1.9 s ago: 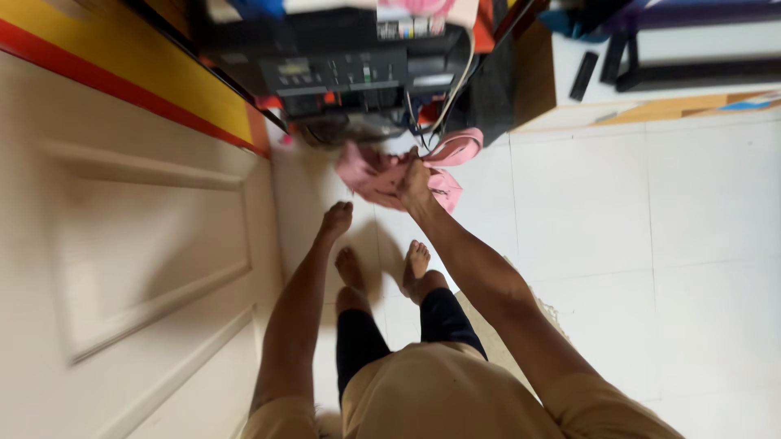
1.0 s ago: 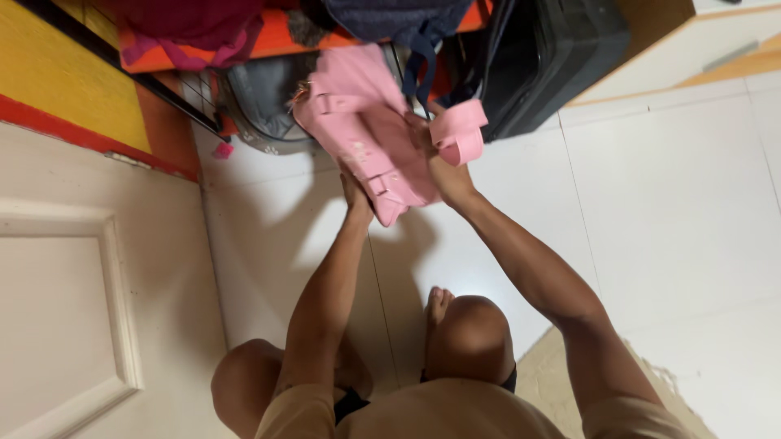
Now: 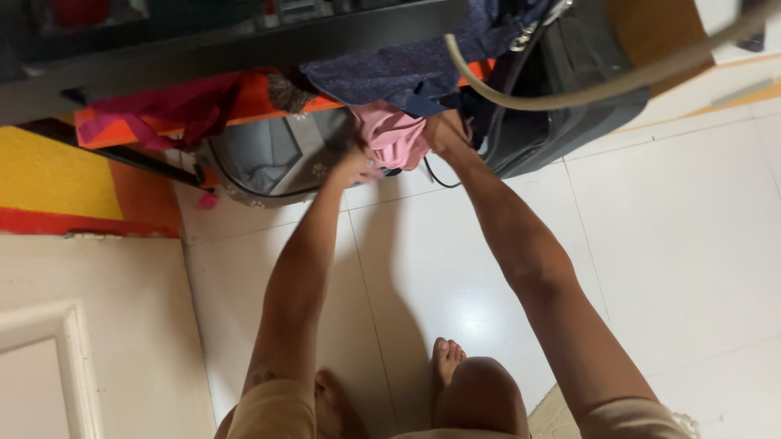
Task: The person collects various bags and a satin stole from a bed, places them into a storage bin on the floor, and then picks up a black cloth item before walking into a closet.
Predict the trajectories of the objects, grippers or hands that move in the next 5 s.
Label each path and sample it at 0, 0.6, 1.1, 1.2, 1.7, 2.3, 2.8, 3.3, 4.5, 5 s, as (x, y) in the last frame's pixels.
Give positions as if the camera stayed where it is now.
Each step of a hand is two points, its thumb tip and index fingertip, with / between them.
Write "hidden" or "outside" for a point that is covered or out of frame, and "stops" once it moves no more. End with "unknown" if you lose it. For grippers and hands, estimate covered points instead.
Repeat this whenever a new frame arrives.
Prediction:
pink bag with long strap: (393, 134) (380, 133) (385, 127) (387, 124) (404, 120) stops
left hand: (370, 139)/(372, 150) (366, 135)/(357, 140) (341, 149)/(344, 153) (343, 152)/(344, 154) (397, 203)/(361, 156) outside unknown
right hand: (419, 114)/(420, 110) (407, 115)/(410, 109) (422, 98)/(428, 85) (416, 109)/(421, 96) (448, 190)/(452, 150) outside outside outside unknown

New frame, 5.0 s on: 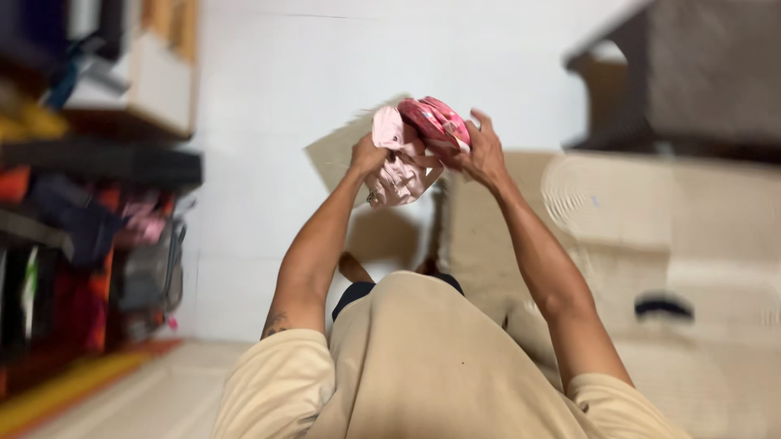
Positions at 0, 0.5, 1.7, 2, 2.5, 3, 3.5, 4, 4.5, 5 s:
pale pink satin bag: (397, 161) (203, 236) (143, 321) (148, 313) (146, 310) (139, 302) (143, 283) (155, 258) (152, 250) (148, 257)
bright pink patterned bag: (436, 127) (218, 182) (139, 259) (132, 265) (134, 267) (107, 292) stops
left hand: (390, 148)/(389, 145) (201, 239)/(172, 228) (147, 326)/(138, 342) (150, 322)/(139, 337) (150, 316)/(136, 327) (155, 282)/(133, 297) (159, 287)/(157, 292) (160, 288)/(156, 290) (164, 250)/(150, 249) (172, 266)/(147, 275)
right hand: (451, 152)/(458, 123) (246, 167)/(240, 157) (166, 250)/(166, 253) (149, 252)/(153, 259) (150, 256)/(156, 257) (163, 295)/(133, 280) (147, 261)/(148, 265) (135, 236)/(135, 242) (116, 218)/(119, 224) (130, 242)/(145, 241)

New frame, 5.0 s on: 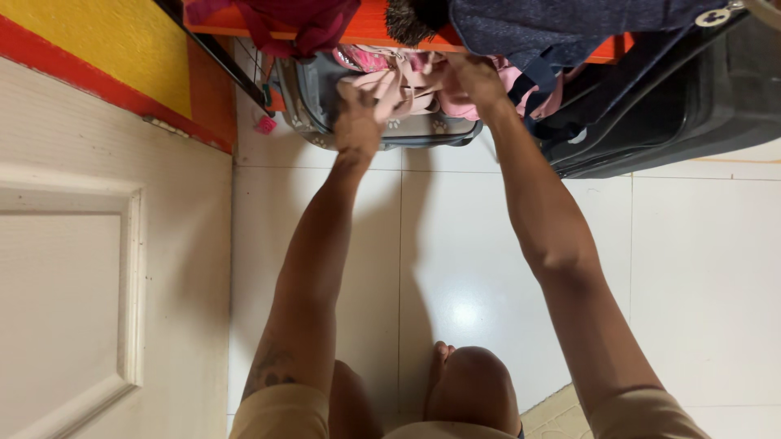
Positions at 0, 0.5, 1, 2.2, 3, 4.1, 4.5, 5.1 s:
left hand: (384, 128)/(368, 82) (362, 122)/(355, 84) (390, 157)/(371, 105) unknown
right hand: (450, 53)/(447, 82) (375, 125)/(374, 90) (466, 173)/(490, 120) unknown

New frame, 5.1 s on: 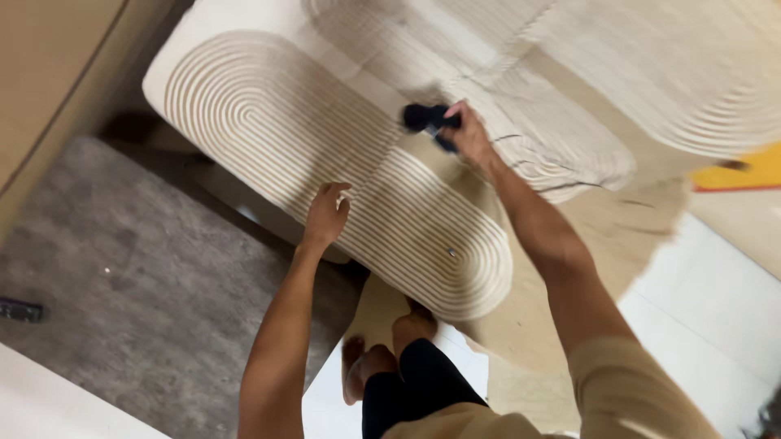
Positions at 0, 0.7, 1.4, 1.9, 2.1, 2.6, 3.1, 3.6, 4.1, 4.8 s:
black sock with white logo: (432, 122) outside outside outside outside outside outside outside outside outside
left hand: (345, 199)/(347, 183) outside outside outside outside outside outside outside outside outside
right hand: (441, 131)/(449, 112) outside outside outside outside outside outside outside outside outside

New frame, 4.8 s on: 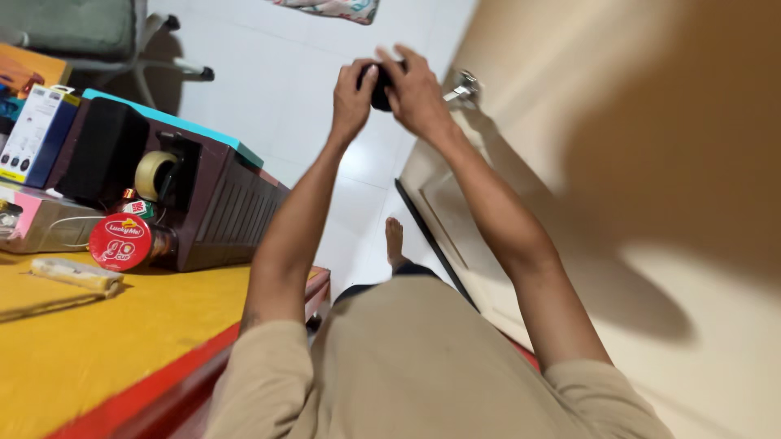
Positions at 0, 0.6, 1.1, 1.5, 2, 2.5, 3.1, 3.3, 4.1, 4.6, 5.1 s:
black sock with white logo: (381, 85) outside outside outside outside outside hidden hidden hidden hidden hidden
cream panelled door with metal handle: (586, 207) (586, 207) (586, 207) (586, 207) (586, 207) (586, 207) (586, 207) (586, 207) (586, 207) (586, 207) (541, 201)
left hand: (372, 67)/(373, 61) outside outside outside outside outside outside outside (433, 13)/(428, 23) (364, 149)/(366, 158) (377, 182)/(387, 186)
right hand: (392, 87)/(383, 50) outside outside outside outside outside outside outside (391, 14)/(384, 34) (324, 121)/(320, 132) (310, 206)/(313, 218)

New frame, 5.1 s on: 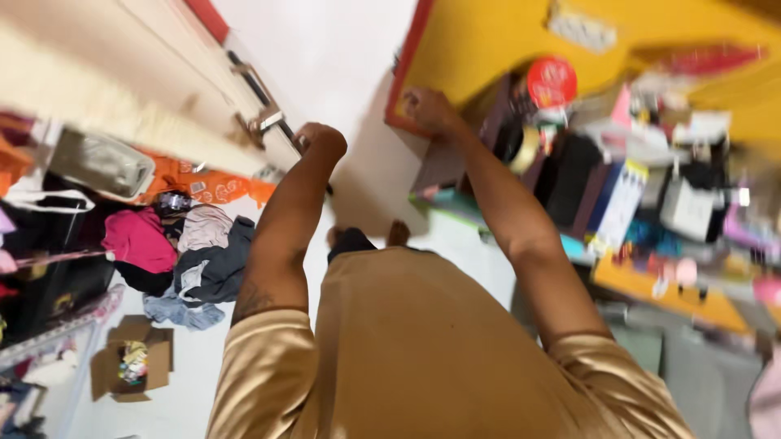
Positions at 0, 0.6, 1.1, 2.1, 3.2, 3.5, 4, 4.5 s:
cream panelled door with metal handle: (134, 79) (89, 85) (89, 85) hidden hidden hidden hidden hidden
left hand: (337, 147)/(327, 144) outside outside outside outside outside outside outside
right hand: (409, 109)/(408, 101) outside outside outside outside outside outside outside

